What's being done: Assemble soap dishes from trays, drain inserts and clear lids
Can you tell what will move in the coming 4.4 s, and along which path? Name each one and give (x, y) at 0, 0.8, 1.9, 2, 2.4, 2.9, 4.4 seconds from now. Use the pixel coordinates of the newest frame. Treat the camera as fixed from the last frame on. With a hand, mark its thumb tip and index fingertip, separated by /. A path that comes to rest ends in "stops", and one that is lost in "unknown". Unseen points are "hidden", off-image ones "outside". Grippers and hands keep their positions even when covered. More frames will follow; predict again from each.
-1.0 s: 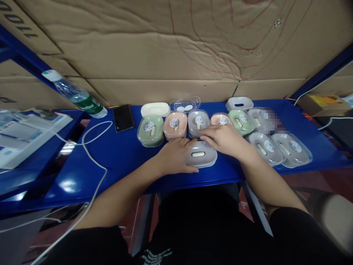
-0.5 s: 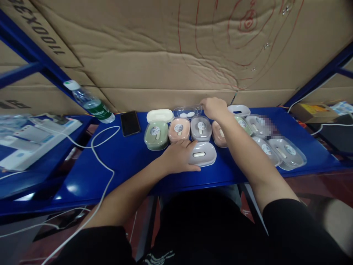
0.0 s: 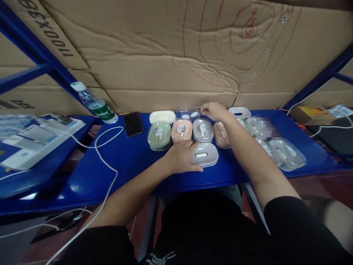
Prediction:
clear lid with round sticker: (194, 113) (203, 131) (201, 152) (201, 152) (202, 153) (202, 153) (204, 155)
left hand: (202, 170)/(199, 142) (199, 149)/(193, 122) (195, 166)/(203, 144) (195, 166)/(203, 144) (194, 165)/(203, 143) (197, 168)/(201, 142) (194, 171)/(200, 144)
right hand: (204, 114)/(201, 114) (219, 114)/(217, 122) (207, 164)/(196, 144) (207, 164)/(199, 146) (209, 162)/(203, 146) (211, 162)/(205, 146) (208, 157)/(210, 149)

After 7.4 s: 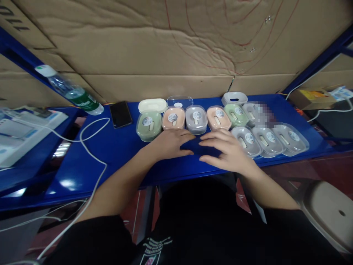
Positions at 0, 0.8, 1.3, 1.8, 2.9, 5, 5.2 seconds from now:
cream oval tray: (152, 106) (156, 106) hidden hidden (194, 154) (194, 151) (197, 153)
gray slotted drain insert: (234, 99) (234, 99) (234, 99) (234, 99) hidden hidden (195, 123)
left hand: (193, 152)/(195, 140) (157, 100)/(154, 91) unknown
right hand: (199, 159)/(199, 147) (176, 133)/(175, 137) (174, 139)/(174, 142) (173, 139)/(174, 143) (216, 70)/(222, 86) unknown

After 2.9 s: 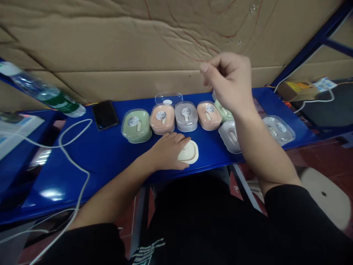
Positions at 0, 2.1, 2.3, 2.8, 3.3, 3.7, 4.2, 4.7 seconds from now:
gray slotted drain insert: hidden hidden (182, 120) (182, 140) (182, 146) stops
left hand: (185, 165)/(190, 141) (193, 150)/(178, 111) (187, 149)/(170, 107) (181, 153)/(179, 124) (177, 160)/(182, 132) stops

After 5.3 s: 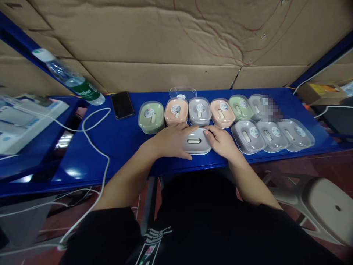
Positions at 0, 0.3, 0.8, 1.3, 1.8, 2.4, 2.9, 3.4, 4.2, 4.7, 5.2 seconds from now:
clear lid with round sticker: (183, 94) (183, 94) (183, 94) (183, 94) (182, 94) (193, 87) (202, 75) (195, 116) (196, 132) (197, 138) (197, 139)
left hand: (191, 158)/(198, 128) (189, 158)/(196, 127) (190, 160)/(195, 129) (190, 161)/(195, 128) (195, 162)/(196, 127) (195, 162)/(196, 129) (194, 162)/(198, 126) (171, 116)/(191, 112) (191, 145)/(193, 121) (195, 151)/(197, 127) (190, 156)/(197, 130)
right hand: (205, 131)/(201, 130) (204, 132)/(201, 131) (203, 133)/(200, 130) (194, 84)/(193, 83) (189, 92)/(194, 97) (199, 93)/(204, 85) (219, 62)/(216, 49) (218, 103)/(211, 99) (201, 146)/(202, 117) (201, 151)/(197, 127) (202, 153)/(196, 130)

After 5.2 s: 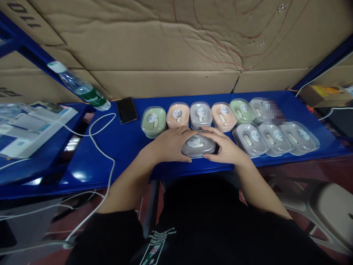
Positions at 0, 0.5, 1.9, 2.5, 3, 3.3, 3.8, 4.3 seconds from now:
clear lid with round sticker: (198, 143) (198, 143) (198, 143) (198, 143) (199, 143) (201, 142) (206, 133) (190, 101)
left hand: (191, 160)/(198, 134) (193, 159)/(200, 134) (125, 85)/(145, 94) (167, 113)/(163, 109) (200, 158)/(203, 131) (198, 161)/(205, 134) (198, 144)/(201, 126) (192, 120)/(188, 93)
right hand: (203, 157)/(197, 134) (204, 159)/(200, 135) (211, 156)/(215, 119) (202, 160)/(200, 133) (203, 158)/(201, 132) (203, 158)/(202, 131) (209, 138)/(214, 121) (210, 87)/(208, 91)

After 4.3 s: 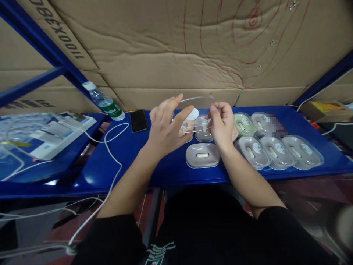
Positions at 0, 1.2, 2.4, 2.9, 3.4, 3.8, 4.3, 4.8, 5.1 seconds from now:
gray slotted drain insert: (202, 155) (202, 155) (200, 154) (199, 154) (199, 154) (199, 154) (198, 139) (203, 128) (200, 130)
clear lid with round sticker: (195, 115) (161, 115) (164, 115) (164, 115) (164, 116) (166, 113) stops
left hand: (196, 132)/(194, 108) (175, 118)/(153, 110) (198, 161)/(200, 129) (158, 110)/(152, 111) (158, 116)/(154, 113) (162, 106)/(158, 105) (181, 116)/(182, 101) (203, 145)/(197, 111) (204, 152)/(197, 111)
right hand: (212, 104)/(211, 106) (193, 123)/(203, 105) (192, 163)/(184, 147) (192, 165)/(183, 147) (190, 167)/(183, 146) (190, 167)/(182, 148) (189, 138)/(191, 118) (197, 128)/(203, 101) (196, 139)/(195, 105)

